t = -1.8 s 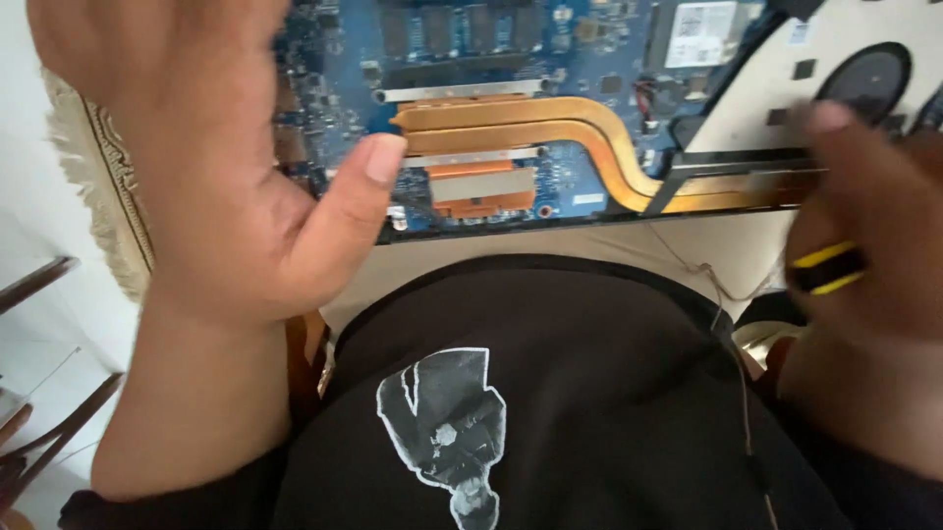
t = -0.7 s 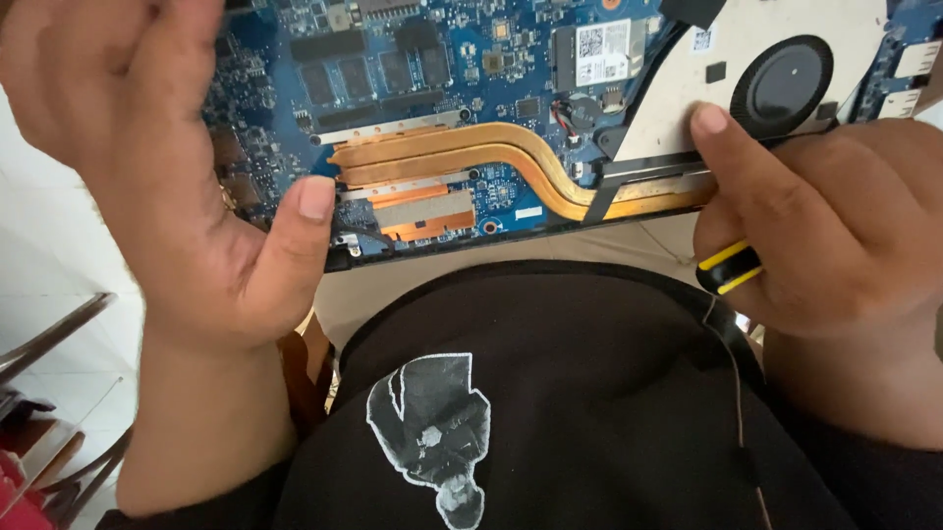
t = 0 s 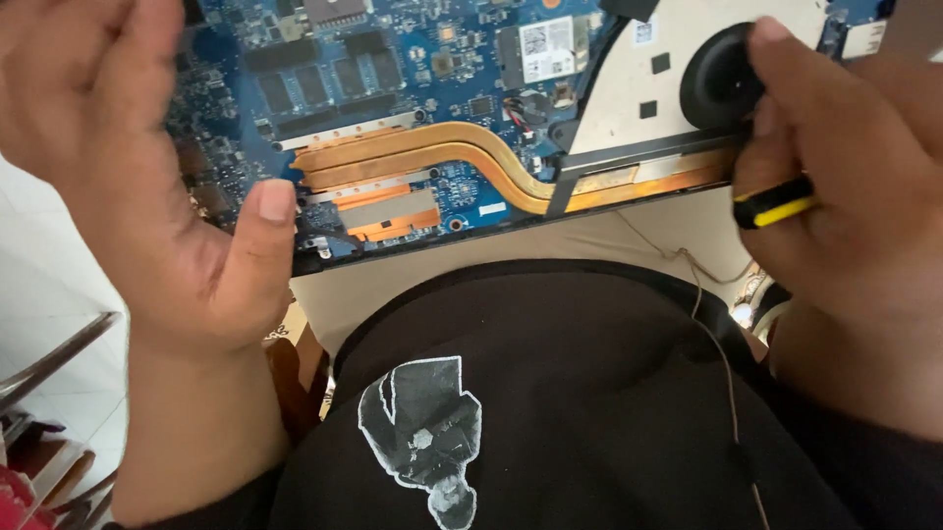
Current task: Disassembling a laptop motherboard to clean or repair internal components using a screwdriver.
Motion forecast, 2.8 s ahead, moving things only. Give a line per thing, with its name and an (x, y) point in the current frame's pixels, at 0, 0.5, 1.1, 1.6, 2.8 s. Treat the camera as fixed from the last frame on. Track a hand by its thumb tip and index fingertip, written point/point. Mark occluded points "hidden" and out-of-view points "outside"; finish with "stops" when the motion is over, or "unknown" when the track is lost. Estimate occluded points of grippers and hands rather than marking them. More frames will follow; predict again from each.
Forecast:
black and yellow screwdriver: (775, 205) (825, 210) (873, 181) (779, 210) (880, 193)
right hand: (785, 101)/(763, 33) (785, 144)/(764, 73) (863, 106)/(831, 54) (781, 132)/(758, 68) (847, 101)/(793, 68)

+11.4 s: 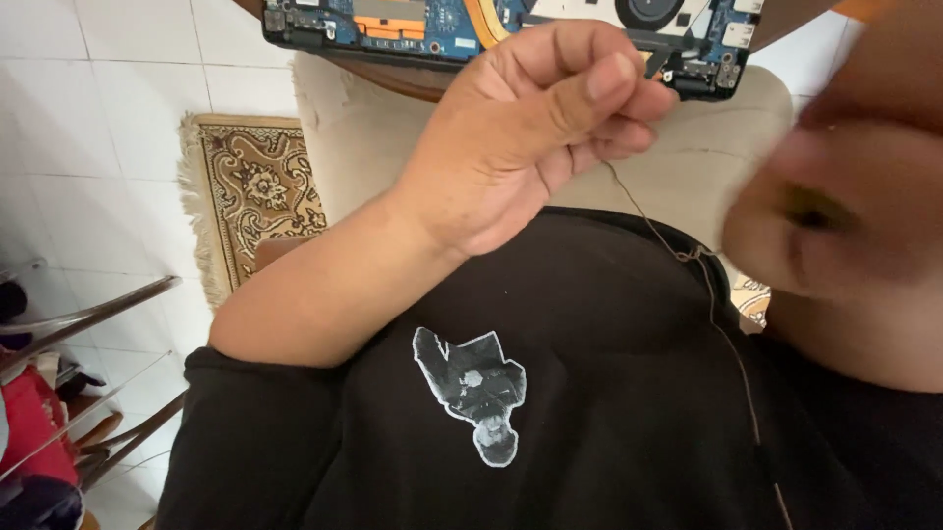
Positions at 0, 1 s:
black and yellow screwdriver: (810, 211) (769, 196)
left hand: (615, 76)/(637, 66) (628, 122)/(658, 117)
right hand: (806, 134)/(788, 128) (695, 121)/(692, 111)

